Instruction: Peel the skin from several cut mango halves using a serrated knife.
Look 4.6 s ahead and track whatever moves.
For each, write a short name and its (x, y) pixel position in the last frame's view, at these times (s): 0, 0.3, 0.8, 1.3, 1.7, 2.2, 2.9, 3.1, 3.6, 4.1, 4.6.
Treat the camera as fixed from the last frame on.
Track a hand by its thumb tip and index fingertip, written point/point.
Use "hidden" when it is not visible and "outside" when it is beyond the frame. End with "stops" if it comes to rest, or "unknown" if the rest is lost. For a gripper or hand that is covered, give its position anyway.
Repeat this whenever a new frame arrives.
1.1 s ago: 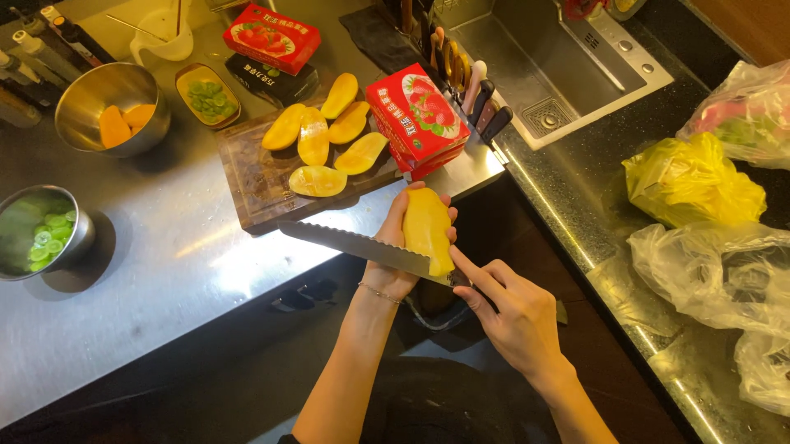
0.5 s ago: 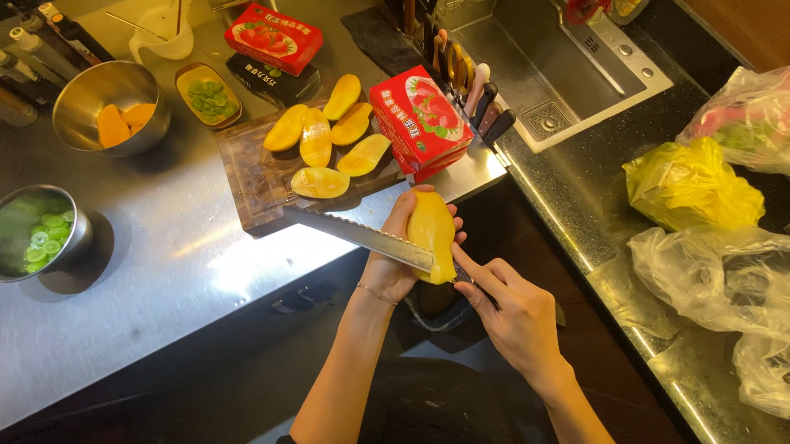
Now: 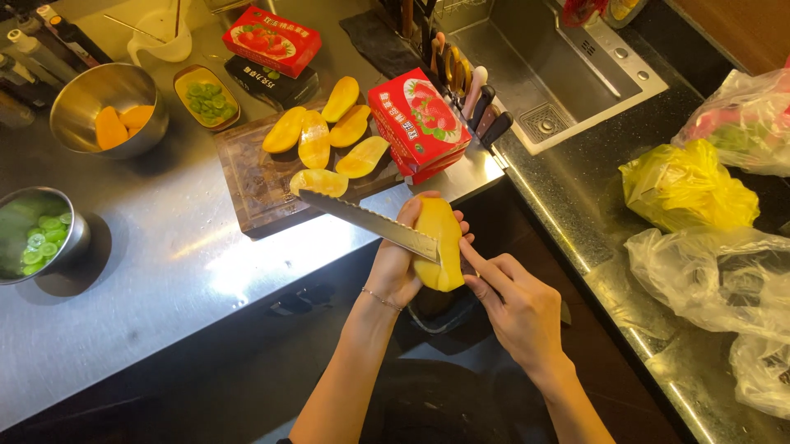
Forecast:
serrated knife: (395, 232) (399, 221) (410, 213) (434, 215) (466, 221) (445, 223) (404, 207) (381, 200) (364, 234) (387, 252) (392, 264)
mango half: (438, 243) (442, 250) (443, 263) (460, 293) (343, 254) (81, 126) (91, 130) stops
mango half: (284, 131) (284, 131) (284, 131) (284, 131) (284, 131) (284, 131) (148, 47) (148, 31) (406, 212) (455, 303) (464, 319)
piece of mango peel: hidden hidden hidden (460, 290) (452, 272) hidden hidden hidden hidden hidden hidden
left hand: (415, 200)/(437, 196) (420, 206)/(443, 204) (433, 211)/(461, 214) (460, 231)/(492, 235) (343, 228)/(362, 234) (112, 125)/(77, 129) (302, 179)/(280, 141) (304, 156)/(319, 160) (390, 207)/(405, 205) (401, 231)/(419, 228) (407, 232)/(439, 239)
right hand: (461, 279)/(461, 241) (465, 268)/(466, 221) (476, 261)/(475, 222) (497, 264)/(493, 245) (507, 274)/(497, 253) (446, 243)/(462, 218) (402, 235)/(422, 210) (397, 231)/(406, 206) (427, 281)/(429, 242) (454, 306)/(459, 272) (472, 318)/(470, 279)

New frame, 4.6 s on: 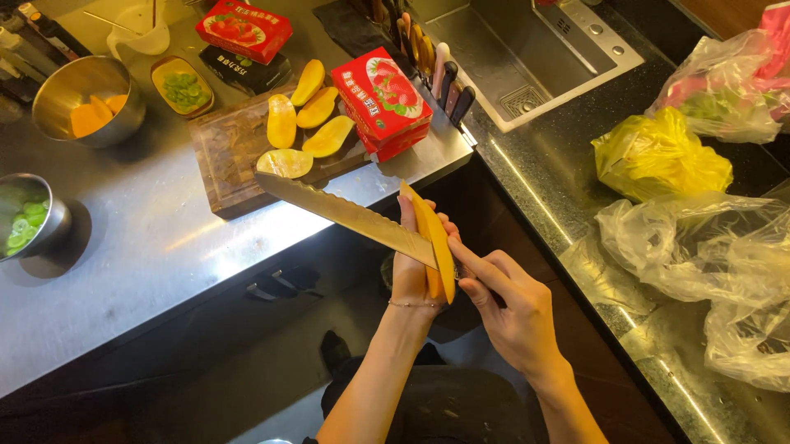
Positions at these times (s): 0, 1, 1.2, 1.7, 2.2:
serrated knife: (377, 227) (376, 222) (379, 216) (398, 192) (450, 161)
mango half: (431, 249) (443, 263) (444, 264) (453, 272) (428, 264)
long strip of mango peel: (438, 247) (443, 264) (444, 266) (455, 276) (475, 255)
left hand: (395, 201)/(427, 207) (422, 211)/(457, 242) (426, 212)/(461, 240) (444, 223)/(475, 250) (422, 235)/(443, 252)
right hand: (458, 278)/(455, 238) (464, 270)/(460, 226) (463, 267)/(461, 220) (470, 246)/(469, 203) (496, 226)/(492, 205)

